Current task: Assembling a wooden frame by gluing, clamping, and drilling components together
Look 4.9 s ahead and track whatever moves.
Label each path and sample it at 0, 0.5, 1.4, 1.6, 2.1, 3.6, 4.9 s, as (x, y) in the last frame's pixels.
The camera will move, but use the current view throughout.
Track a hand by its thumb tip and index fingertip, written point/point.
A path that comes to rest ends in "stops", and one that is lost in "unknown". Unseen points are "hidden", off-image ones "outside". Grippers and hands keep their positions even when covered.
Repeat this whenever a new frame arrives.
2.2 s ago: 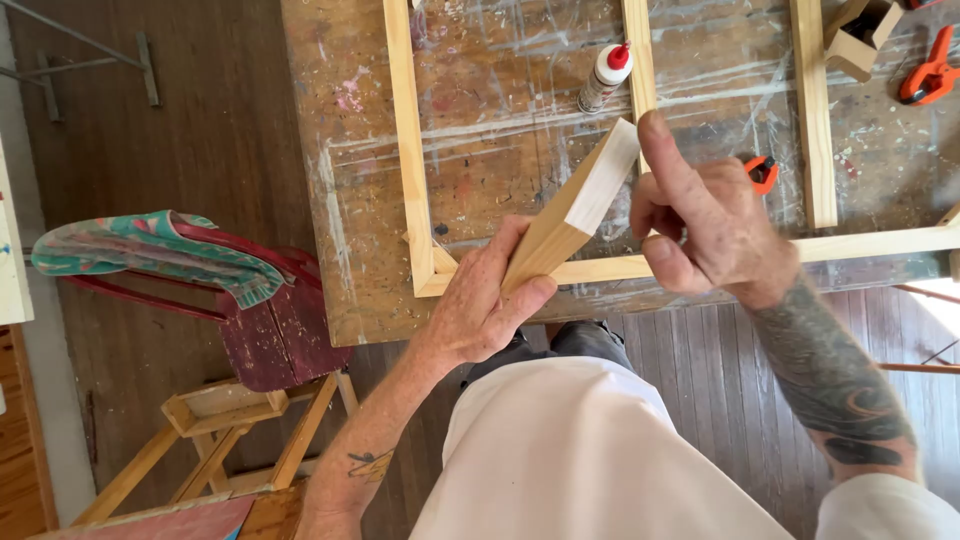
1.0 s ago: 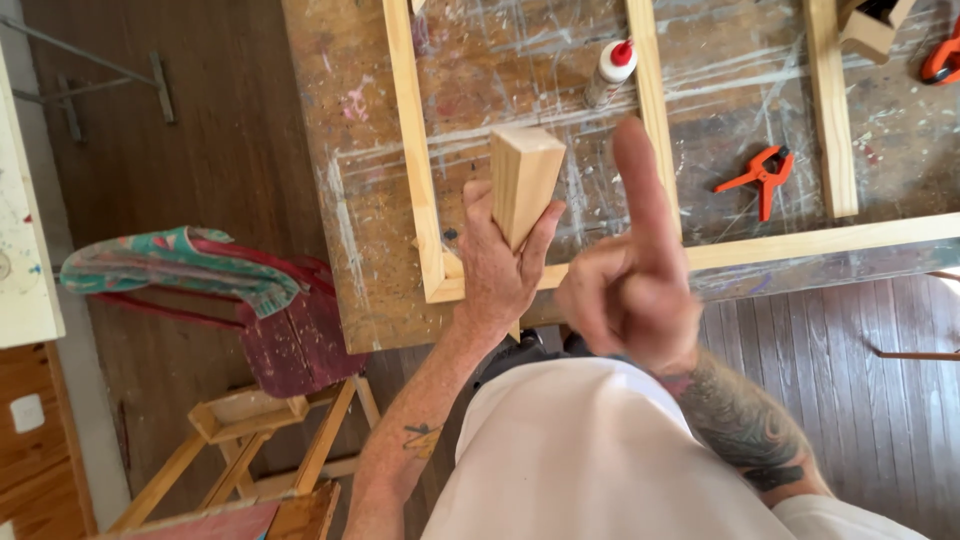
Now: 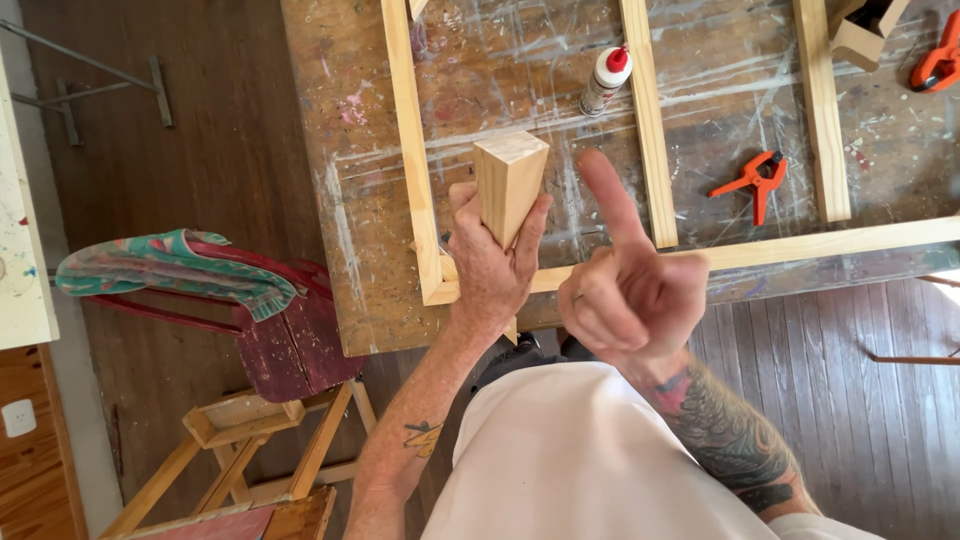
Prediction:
short mitred wooden brace: (504, 218) (498, 212) (566, 240) (570, 245) (574, 255) (528, 281) (511, 264)
left hand: (542, 209)/(487, 195) (523, 241)/(515, 177) (567, 269)/(566, 225) (570, 275)/(570, 227) (577, 285)/(579, 234) (539, 308)/(558, 251) (545, 283)/(556, 246)
right hand: (656, 263)/(590, 162) (579, 291)/(571, 246) (701, 323)/(682, 301) (682, 318)/(662, 304) (698, 339)/(677, 313) (742, 318)/(722, 323) (682, 314)/(673, 308)

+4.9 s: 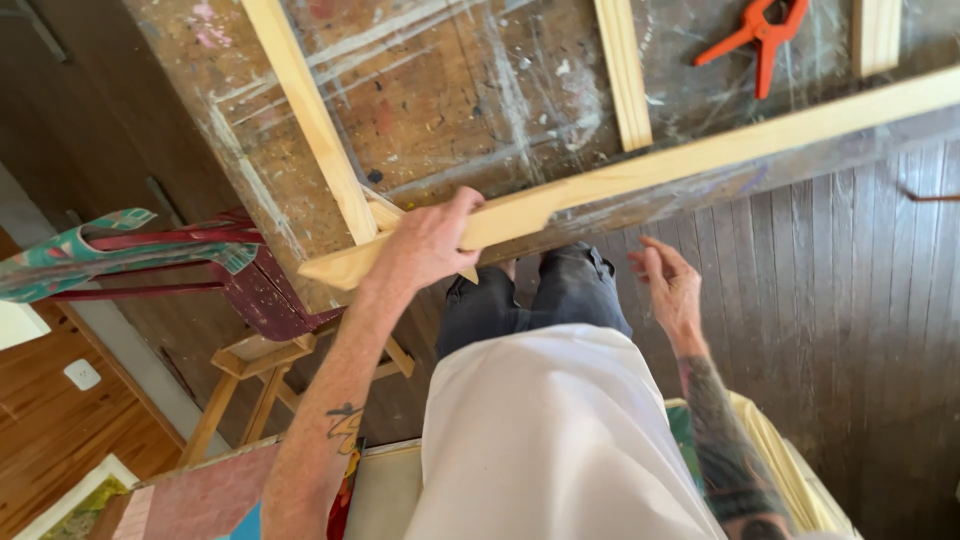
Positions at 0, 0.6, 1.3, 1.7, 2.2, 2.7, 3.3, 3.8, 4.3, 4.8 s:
short mitred wooden brace: (427, 241) (451, 131) (422, 152) (421, 153) (418, 157) (415, 158) (413, 158) stops
left hand: (472, 255)/(479, 209) (358, 133)/(334, 109) (338, 132)/(339, 118) (348, 130)/(344, 118) (349, 131)/(341, 123) (347, 133)/(343, 122) (346, 134)/(340, 120) (349, 134)/(342, 121) (349, 137)/(345, 127) (344, 134)/(348, 128)
right hand: (648, 251)/(640, 240) (498, 183)/(484, 152) (452, 180)/(443, 154) (445, 179)/(437, 154) (447, 183)/(438, 158) (446, 185)/(438, 161) stops

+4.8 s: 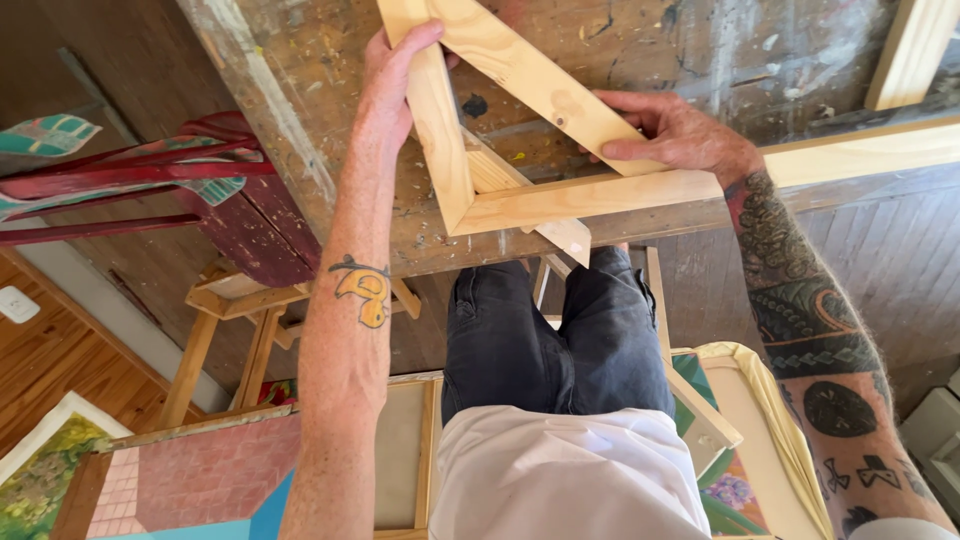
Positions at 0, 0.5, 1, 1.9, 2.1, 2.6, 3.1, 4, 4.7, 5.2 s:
short mitred wooden brace: (540, 85) (539, 83) (542, 85) (523, 66) (527, 73) (529, 80) (525, 83) (532, 82) (527, 81) (536, 63)
left hand: (442, 31)/(433, 16) (438, 30)/(425, 16) (440, 32)/(426, 19) (606, 136)/(621, 84) (605, 198)/(614, 106) (622, 186)/(596, 124) (622, 180)/(593, 126) (622, 181)/(596, 129) (622, 179)/(592, 136) (599, 187)/(583, 162)
right hand: (608, 153)/(583, 96) (637, 175)/(608, 116) (637, 180)/(611, 117) (646, 181)/(612, 134) (645, 178)/(615, 136) (646, 182)/(628, 152) (675, 201)/(675, 144) (680, 166)/(667, 157) (684, 167)/(665, 148) (444, 8)/outside

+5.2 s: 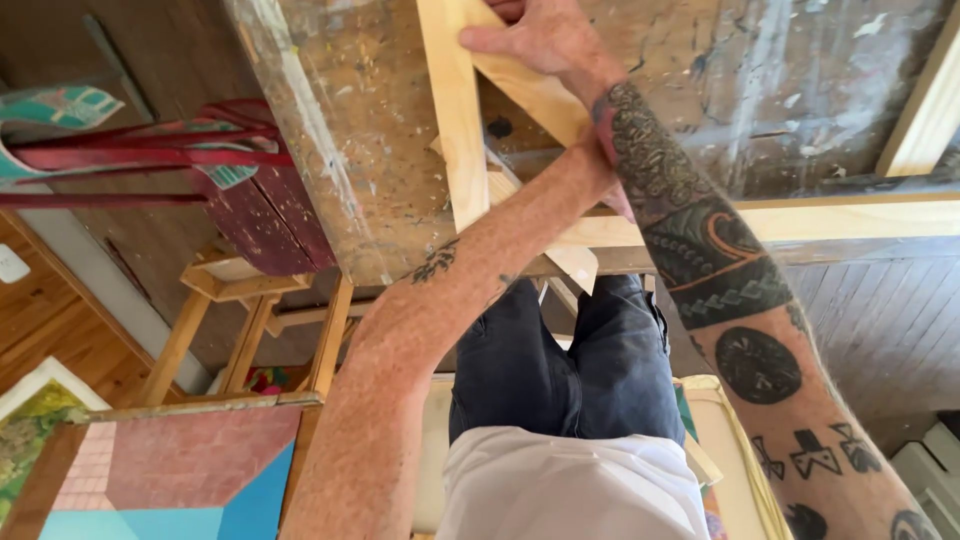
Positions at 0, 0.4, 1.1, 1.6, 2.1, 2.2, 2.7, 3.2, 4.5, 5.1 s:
short mitred wooden brace: (547, 99) (548, 107) (532, 120) (538, 117) (540, 112) (540, 113) (531, 121) stops
orange spring clamp: hidden hidden hidden hidden hidden hidden outside hidden (627, 349) (625, 315)
left hand: (597, 221)/(584, 195) (607, 224)/(588, 184) (615, 227)/(597, 175) (625, 223)/(600, 176) (579, 221)/(564, 163) (575, 224)/(558, 168) (612, 223)/(591, 180) (608, 227)/(592, 180) stops
right hand: (463, 42)/(466, 13) (463, 47)/(469, 28) (774, 117)/(786, 98) (650, 123)/(656, 96) (445, 38)/(451, 16) (443, 38)/(449, 15) outside outside (598, 361)/(615, 350) (606, 343)/(621, 334)

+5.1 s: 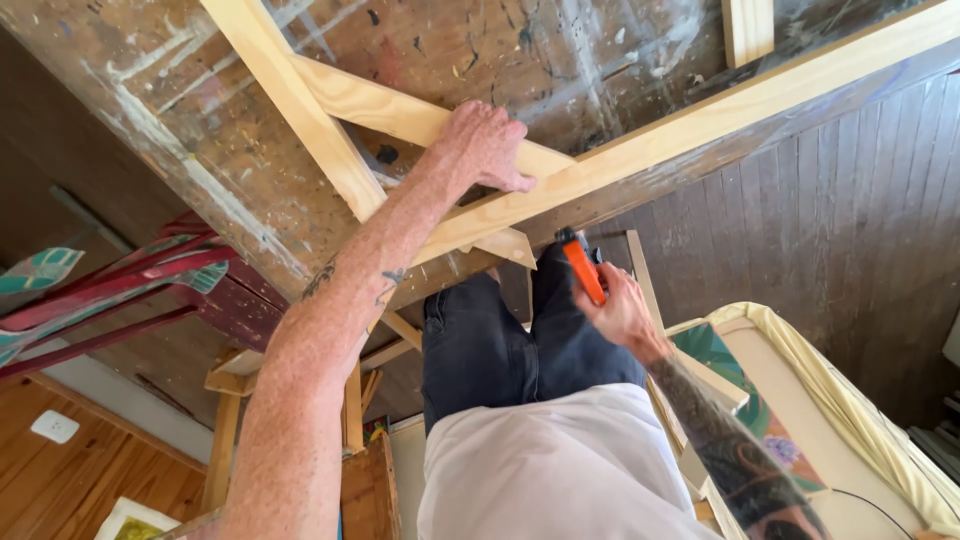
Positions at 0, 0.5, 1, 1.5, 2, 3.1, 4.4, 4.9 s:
orange spring clamp: (582, 267) (561, 213) (557, 204) (560, 227) stops
left hand: (525, 196)/(500, 157) (533, 190)/(498, 152) (532, 189)/(499, 150) (528, 190)/(495, 150) (526, 189)/(492, 153) (526, 182)/(506, 146) (546, 161)/(498, 97) (334, 302)/(314, 214)
right hand: (573, 298)/(587, 285) (552, 234)/(577, 245) (547, 225)/(569, 233) (593, 215)/(591, 208) (572, 205)/(558, 149) (565, 199)/(562, 160) outside (354, 256)/(335, 226)

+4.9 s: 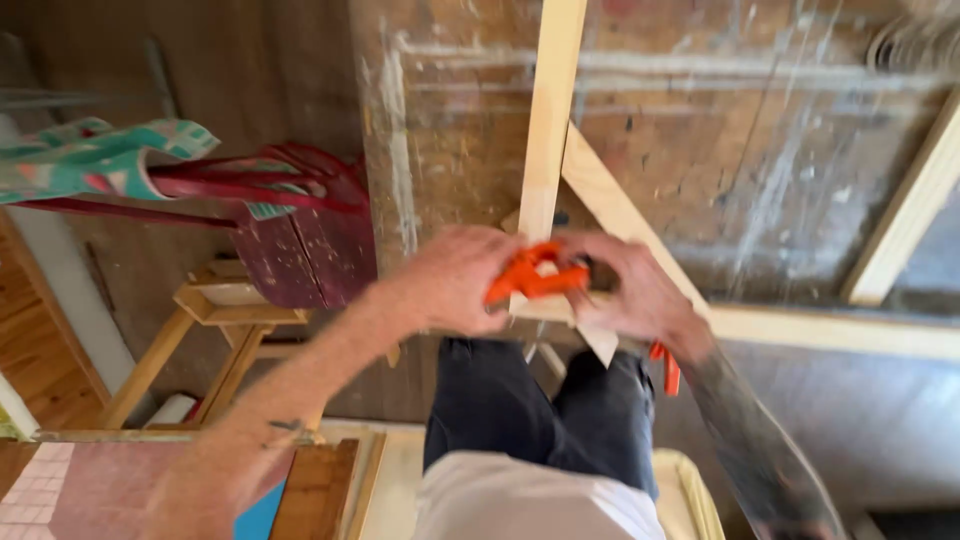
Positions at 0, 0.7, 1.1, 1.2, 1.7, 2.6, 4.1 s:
short mitred wooden brace: (630, 225) (626, 221) (625, 216) (628, 213) (625, 209) (629, 200) (621, 214)
orange spring clamp: (533, 274) (478, 168) (474, 163) (489, 156) (517, 158) (529, 146) (518, 142)
left hand: (507, 317)/(526, 236) (451, 200)/(449, 174) (450, 185)/(434, 165) (463, 179)/(446, 161) (495, 178)/(475, 156) (517, 179)/(509, 123) (561, 171)/(557, 162)
right hand: (567, 296)/(561, 263) (563, 181)/(570, 138) (555, 186)/(561, 147) (554, 183)/(561, 145) (559, 179)/(566, 136) (593, 175)/(594, 137) (552, 194)/(590, 165)

